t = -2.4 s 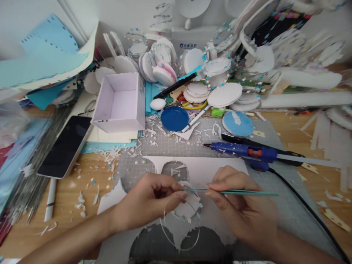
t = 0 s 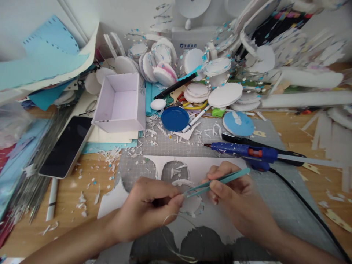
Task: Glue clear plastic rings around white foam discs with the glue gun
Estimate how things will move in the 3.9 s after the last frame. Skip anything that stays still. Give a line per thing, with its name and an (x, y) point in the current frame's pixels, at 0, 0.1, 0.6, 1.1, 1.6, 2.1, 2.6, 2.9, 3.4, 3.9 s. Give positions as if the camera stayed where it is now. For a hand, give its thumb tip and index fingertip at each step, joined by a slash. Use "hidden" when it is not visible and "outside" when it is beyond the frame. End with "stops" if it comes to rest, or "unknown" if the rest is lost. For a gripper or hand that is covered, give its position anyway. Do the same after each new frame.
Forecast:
teal tweezers: (217, 183) (217, 183) (227, 181) (221, 194) (216, 193) (214, 192) (211, 192) (206, 192) (232, 176) (230, 178)
left hand: (183, 197)/(180, 213) (181, 195)/(179, 211) (177, 190)/(172, 208) (180, 197)/(169, 215) (181, 200)/(169, 217) (181, 198)/(168, 216) (185, 204)/(180, 217) (182, 210)/(184, 215) (182, 179)/(179, 198) (175, 178)/(180, 197)
right hand: (210, 181)/(212, 181) (210, 182)/(213, 182) (220, 185)/(227, 179) (211, 199)/(221, 194) (208, 197)/(218, 195) (208, 195)/(218, 195) (207, 191)/(216, 192) (203, 193)/(212, 191) (226, 175)/(232, 174) (225, 164)/(225, 182)

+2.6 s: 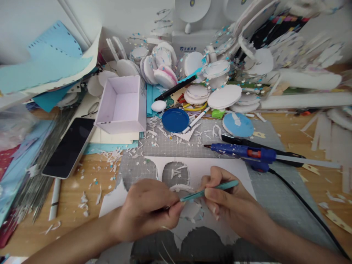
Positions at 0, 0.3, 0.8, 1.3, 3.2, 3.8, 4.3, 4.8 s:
teal tweezers: (210, 191) (206, 192) (231, 176) (229, 178) hidden (160, 154) (166, 149) (179, 160)
white foam disc with clear plastic ring: (187, 203) (186, 204) (183, 198) (182, 203) (183, 218) stops
left hand: (185, 203)/(180, 217) (182, 209)/(184, 214) (182, 179)/(179, 198) (176, 178)/(180, 197) (121, 175)/(122, 203) (177, 260)/outside (178, 251)/outside (139, 167)/(144, 167)
right hand: (206, 191)/(215, 192) (203, 192)/(211, 191) (225, 175)/(231, 175) (224, 164)/(224, 182) unknown

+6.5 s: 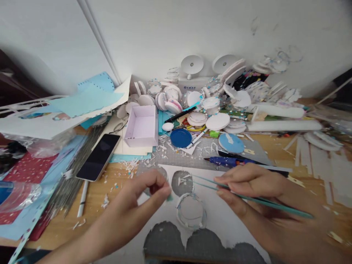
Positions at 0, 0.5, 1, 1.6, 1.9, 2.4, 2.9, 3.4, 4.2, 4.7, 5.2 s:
teal tweezers: (250, 197) (242, 174) (190, 158) (189, 161) (223, 174) (183, 156) (179, 152) (195, 153) (175, 157) (187, 153) (200, 158)
white foam disc with clear plastic ring: (191, 212) (191, 212) (159, 227) (152, 214) (170, 203) (173, 195) (173, 198) stops
left hand: (167, 189)/(165, 200) (156, 230)/(164, 193) (168, 210)/(169, 194) (153, 190)/(161, 192) (173, 178)/(181, 174) (173, 210)/(183, 187) (175, 212)/(183, 191) (158, 167)/(164, 167) (151, 154)/(153, 156) (154, 156)/(155, 157) (161, 162)/(161, 156)
right hand: (222, 192)/(227, 192) (221, 168)/(226, 170) (182, 158)/(187, 158) (180, 161)/(185, 165) (208, 172)/(219, 179) (176, 156)/(181, 160) (173, 153)/(177, 156) (185, 153)/(194, 156) (171, 157)/(175, 160) (180, 153)/(185, 156) (192, 160)/(202, 162)

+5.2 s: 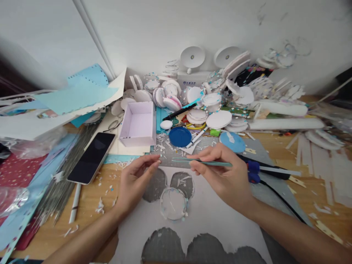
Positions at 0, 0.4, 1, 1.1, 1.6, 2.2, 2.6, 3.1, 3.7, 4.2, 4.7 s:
teal tweezers: (202, 162) (238, 187) (255, 195) (269, 189) (273, 184) (200, 220) (175, 217) (174, 217) (181, 221) stops
white foam disc with clear plastic ring: (174, 204) (174, 204) (174, 204) (174, 204) (179, 181) stops
blue hot glue gun: (237, 166) (237, 166) (237, 166) (237, 166) (237, 166) (237, 166) (237, 166) (248, 152) (234, 175) (230, 176) (228, 176)
small white foam scrap: (161, 157) (180, 182) (191, 189) (204, 178) (209, 171) (185, 170) (171, 170) (176, 175) (184, 187) (186, 189) (188, 190)
left hand: (159, 164)/(159, 158) (175, 184)/(177, 172) (179, 195)/(181, 179) (191, 226)/(192, 186) (190, 194)/(193, 170) (201, 201)/(202, 229) (176, 184)/(173, 206) (180, 190)/(175, 209) (184, 203)/(179, 219) (186, 206)/(180, 224) (187, 207)/(180, 226)
right hand: (194, 164)/(205, 166) (220, 186)/(240, 190) (239, 191)/(262, 204) (248, 184)/(272, 195) (254, 181)/(276, 191) (212, 249)/(204, 262) (255, 196)/(255, 192) (231, 162)/(240, 173) (224, 182)/(223, 179) (222, 183)/(221, 184) (220, 184)/(220, 184)

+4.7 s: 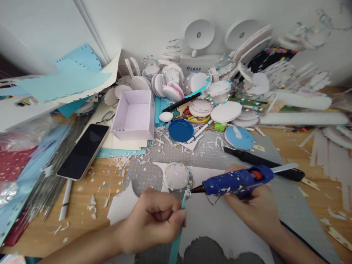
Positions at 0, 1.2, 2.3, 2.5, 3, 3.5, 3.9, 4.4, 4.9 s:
teal tweezers: (178, 231) (176, 231) (206, 235) (247, 245) (264, 216) (254, 204) (248, 211) (240, 213) (233, 202)
white foam disc with clear plastic ring: (178, 177) (178, 177) (178, 177) (182, 203) (182, 203) (186, 201) (189, 212) stops
blue hot glue gun: (238, 181) (247, 162) stops
small white foam scrap: (187, 192) (183, 192) (190, 202) (209, 207) (207, 188) (201, 188) (195, 195) (191, 198) hidden
left hand: (185, 212)/(176, 234) (189, 212)/(176, 236) (184, 199)/(181, 234) (163, 174)/(158, 206) (174, 181)/(158, 196) (181, 192)/(175, 202) (186, 195)/(183, 204) stops
right hand: (224, 186)/(224, 186) (240, 168)/(244, 168) (206, 255)/(197, 252) (254, 259)/outside (244, 202)/(243, 212) (234, 194)/(235, 198) (230, 205)/(231, 209) (221, 207)/(220, 213) (222, 198)/(222, 197)

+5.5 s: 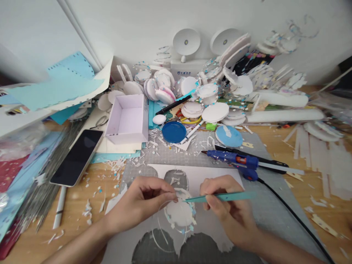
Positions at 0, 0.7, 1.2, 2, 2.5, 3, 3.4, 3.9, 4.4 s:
teal tweezers: (219, 198) (223, 208) (221, 189) (218, 184) outside hidden hidden hidden hidden
white foam disc with clear plastic ring: (180, 211) (177, 208) (180, 213) (179, 211) (178, 198) stops
blue hot glue gun: (234, 158) (234, 158) (234, 158) (234, 158) (234, 158) (232, 156) (272, 157) (271, 181) (274, 186)
left hand: (176, 196)/(176, 203) (176, 196)/(176, 204) (177, 196)/(176, 206) (177, 194)/(176, 202) (176, 182)/(176, 191) (159, 186)/(174, 178) (166, 180)/(176, 161) (208, 211)/(212, 178) (210, 206)/(211, 191)
right hand: (207, 196)/(206, 196) (208, 206)/(205, 206) (212, 185)/(211, 189) (214, 177)/(211, 185) outside/(333, 227) (236, 170)/(243, 162) (265, 171)/(261, 170) (258, 186)/(248, 180) (258, 189)/(249, 182)

